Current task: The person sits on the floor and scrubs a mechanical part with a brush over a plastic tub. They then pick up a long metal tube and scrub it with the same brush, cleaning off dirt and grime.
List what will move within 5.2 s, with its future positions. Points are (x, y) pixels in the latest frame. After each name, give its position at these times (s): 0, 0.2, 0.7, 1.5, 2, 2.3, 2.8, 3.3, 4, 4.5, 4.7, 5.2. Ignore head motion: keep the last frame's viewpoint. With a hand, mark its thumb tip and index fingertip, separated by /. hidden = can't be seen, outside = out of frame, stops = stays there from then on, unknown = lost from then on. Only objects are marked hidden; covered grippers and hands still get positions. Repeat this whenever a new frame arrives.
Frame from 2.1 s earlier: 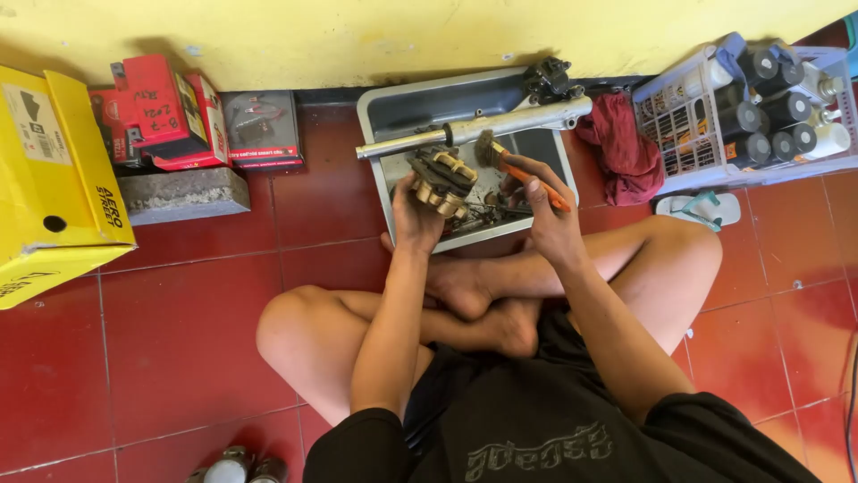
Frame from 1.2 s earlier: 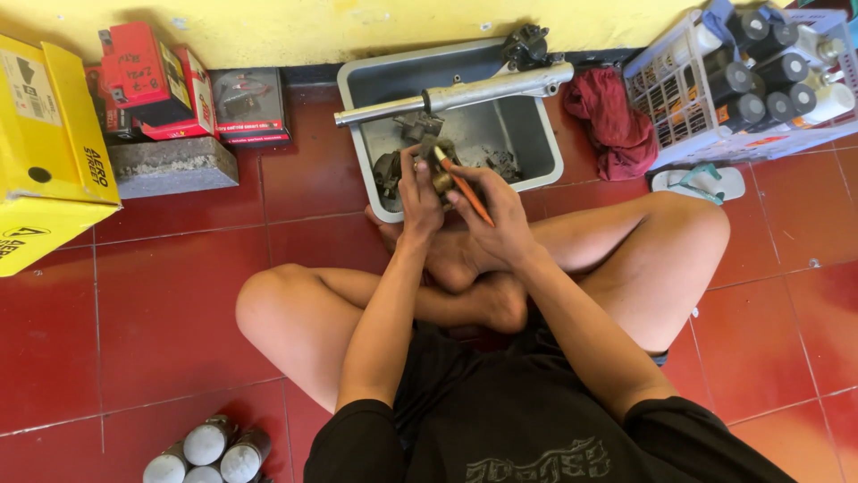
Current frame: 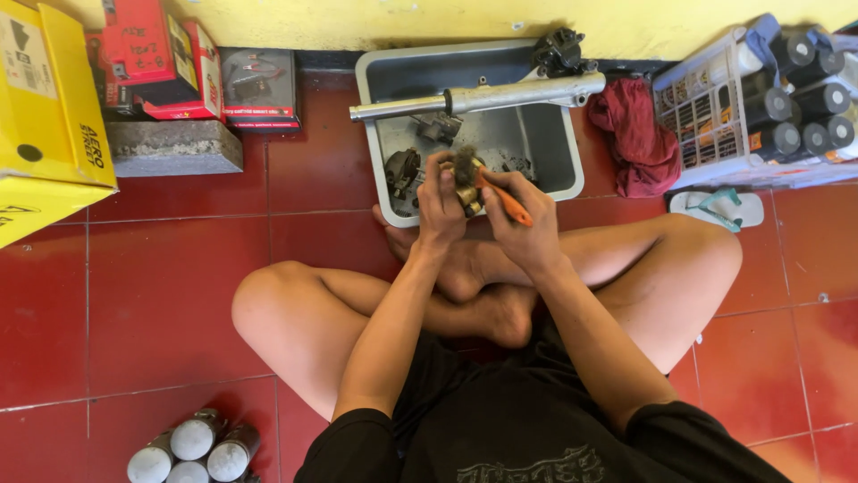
gold and black brake caliper: (464, 185) (465, 184) (456, 183) (456, 179) (459, 184) (463, 185) (452, 184) (429, 182) (432, 184) (438, 188) (433, 187) (425, 184)
orange-handled brush: (496, 193) (501, 196) (497, 196) (477, 201) (480, 201) (498, 201) (521, 215) (525, 193) (506, 190) hidden hidden hidden
left hand: (444, 170)/(458, 154) (448, 170)/(458, 153) (428, 160)/(446, 150) (426, 164)/(449, 153) (433, 162)/(452, 151) (429, 160)/(453, 153) (418, 153)/(443, 148) (376, 148)/(432, 142) (386, 150)/(433, 146) (394, 150)/(441, 148) (390, 150)/(436, 146) (375, 138)/(424, 140)
right hand: (487, 190)/(484, 179) (489, 193)/(486, 185) (488, 192)/(485, 186) (462, 200)/(461, 189) (469, 207)/(467, 190) (487, 195)/(483, 187) (513, 214)/(510, 207) (527, 198)/(528, 186) (500, 181)/(479, 180) (454, 207)/(467, 167) (451, 204)/(465, 165) (450, 210)/(454, 164)

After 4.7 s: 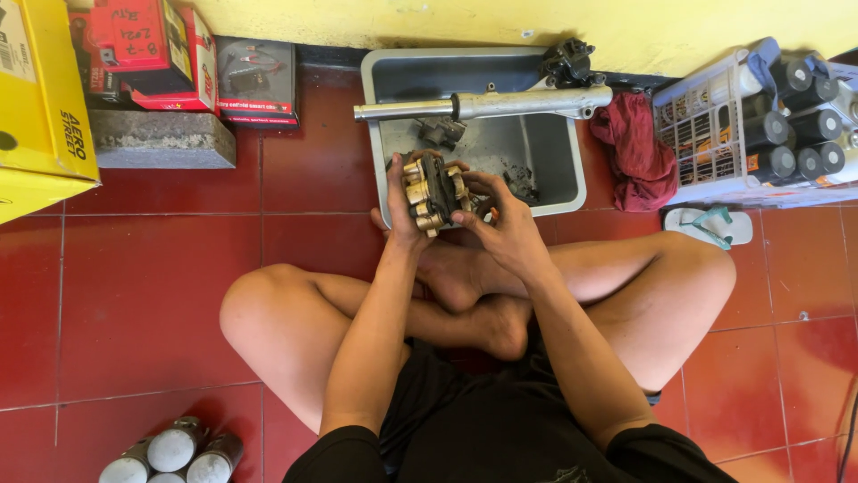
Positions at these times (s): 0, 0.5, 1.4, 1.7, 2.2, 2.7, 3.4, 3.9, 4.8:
gold and black brake caliper: (433, 192) (426, 189) (435, 181) (439, 180) (436, 179) (434, 178) (422, 186) (415, 180) (415, 176)
orange-handled brush: hidden hidden hidden (486, 198) (490, 196) (498, 197) (469, 217) hidden hidden
left hand: (392, 151)/(438, 150) (377, 138)/(427, 143) (401, 140)/(434, 151) (416, 144)/(433, 149) (416, 155)/(421, 141) (421, 173)/(420, 141) (388, 171)/(425, 144) (366, 161)/(405, 134) (360, 155)/(407, 139)
right hand: (452, 211)/(467, 171) (450, 217)/(458, 170) (455, 191)/(459, 182) (461, 201)/(463, 188) (463, 197)/(467, 186) (470, 197)/(468, 187) (436, 205)/(448, 198) (514, 145)/(503, 140) (485, 172)/(495, 167)

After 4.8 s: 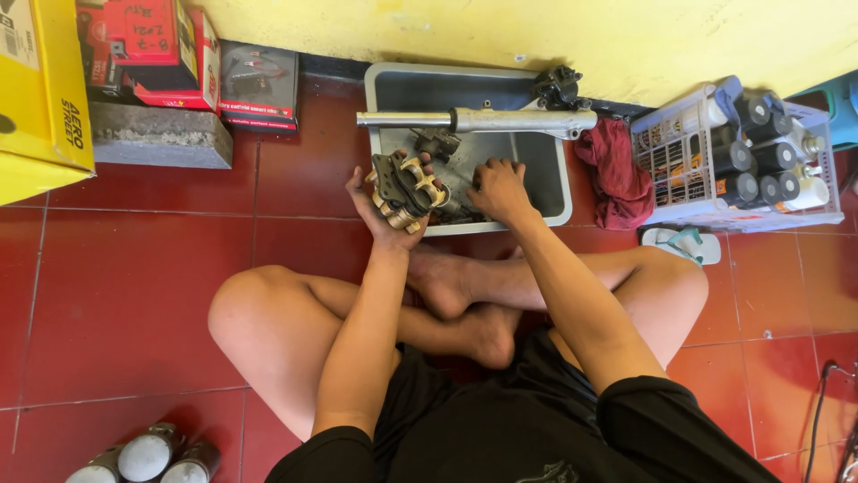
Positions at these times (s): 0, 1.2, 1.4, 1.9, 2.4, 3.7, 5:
gold and black brake caliper: (406, 189) (401, 190) (401, 190) (420, 202) (418, 199) (430, 202) (426, 205)
black-handled screwdriver: hidden (481, 245) (480, 246) (460, 238) (462, 236) (455, 230) (453, 234)
left hand: (354, 167)/(399, 154) (357, 172)/(393, 155) (359, 172)/(394, 155) (393, 169)/(427, 162) (379, 176)/(421, 164) (410, 172)/(446, 167) (398, 169)/(441, 171)
right hand: (470, 190)/(480, 186) (501, 260)/(489, 253) (499, 263)/(488, 258) (466, 252)/(459, 244) (467, 240)/(468, 255) (457, 231)/(455, 255) (442, 266)/(455, 238)

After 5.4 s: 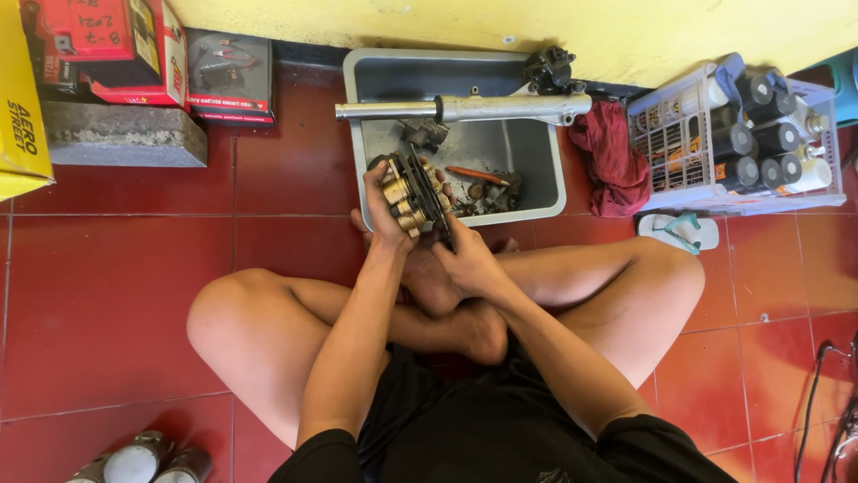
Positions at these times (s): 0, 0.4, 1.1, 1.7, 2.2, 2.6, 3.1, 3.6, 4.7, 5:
gold and black brake caliper: (413, 195) (413, 192) (413, 191) (414, 186) (413, 188) (402, 181) (399, 181) (397, 178) (428, 196) (420, 188)
orange-handled brush: (481, 176) (481, 176) (481, 176) (481, 176) (481, 176) (481, 176) (481, 176) (481, 176) (487, 208) (491, 205)
black-handled screwdriver: (441, 220) (440, 217) (439, 218) (438, 215) (447, 213) (469, 229) (521, 199) hidden (382, 151) (382, 151)
left hand: (381, 161)/(422, 158) (380, 162)/(415, 154) (381, 156)/(414, 151) (391, 145)/(404, 154) (374, 152)/(413, 145) (360, 158)/(399, 145) (354, 160)/(393, 147) (353, 157)/(391, 144) (405, 174)/(435, 160) (390, 165)/(414, 152)
right hand: (433, 248)/(433, 228) (437, 237)/(431, 230) (428, 233)/(424, 232) (427, 232)/(424, 237) (439, 229)/(436, 228) (475, 251)/(479, 253) (540, 223)/(539, 213) (491, 185)/(499, 174) (460, 204)/(466, 203) (475, 211)/(484, 224)

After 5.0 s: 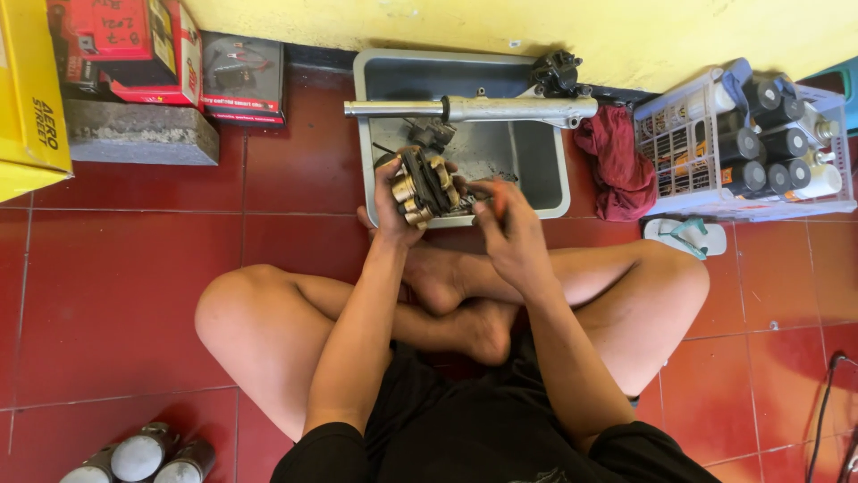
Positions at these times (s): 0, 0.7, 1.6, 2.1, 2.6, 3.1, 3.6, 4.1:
gold and black brake caliper: (424, 185) (428, 189) (431, 186) (431, 179) (450, 185) (446, 182) (430, 176) (415, 179)
orange-handled brush: (493, 201) (479, 205) (498, 193) (521, 207) (497, 188) (500, 194) (487, 212) (491, 221)
left hand: (395, 163)/(419, 150) (400, 164)/(423, 151) (398, 161)/(434, 152) (397, 158)/(426, 144) (445, 177)/(445, 146) (421, 172)/(433, 147) (394, 167)/(412, 146) (355, 163)/(414, 140)
right hand: (477, 206)/(486, 219) (444, 208)/(460, 181) (465, 188)/(463, 180) (506, 198)/(496, 195) (474, 183)/(468, 171) (477, 190)/(478, 177) (468, 215)/(468, 213) (463, 224)/(463, 204)

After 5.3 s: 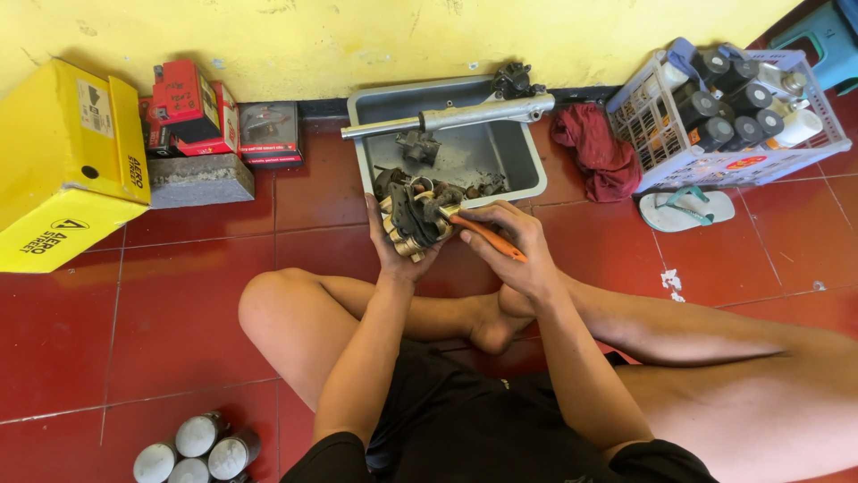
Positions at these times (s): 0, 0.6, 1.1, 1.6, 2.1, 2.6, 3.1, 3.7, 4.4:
gold and black brake caliper: (413, 217) (426, 207) (440, 134) (442, 124) (431, 126) (419, 123) (426, 138) stops
orange-handled brush: (476, 229) (490, 222) (531, 106) (528, 89) (489, 105) (481, 113) (481, 125) (472, 112) (485, 122)
left hand: (357, 189)/(421, 179) (391, 181)/(429, 170) (405, 94)/(452, 92) (428, 100)/(456, 99) (401, 105)/(430, 102) (389, 109)/(413, 111) (412, 116)/(416, 113) (421, 122)/(427, 112) (411, 124)/(424, 115)
right hand: (462, 235)/(463, 219) (476, 235)/(478, 209) (515, 114)/(509, 99) (504, 108)/(506, 77) (472, 118)/(465, 111) (461, 119)/(461, 104) (459, 131)/(464, 115) (456, 114)/(458, 101) (465, 123)/(467, 121)

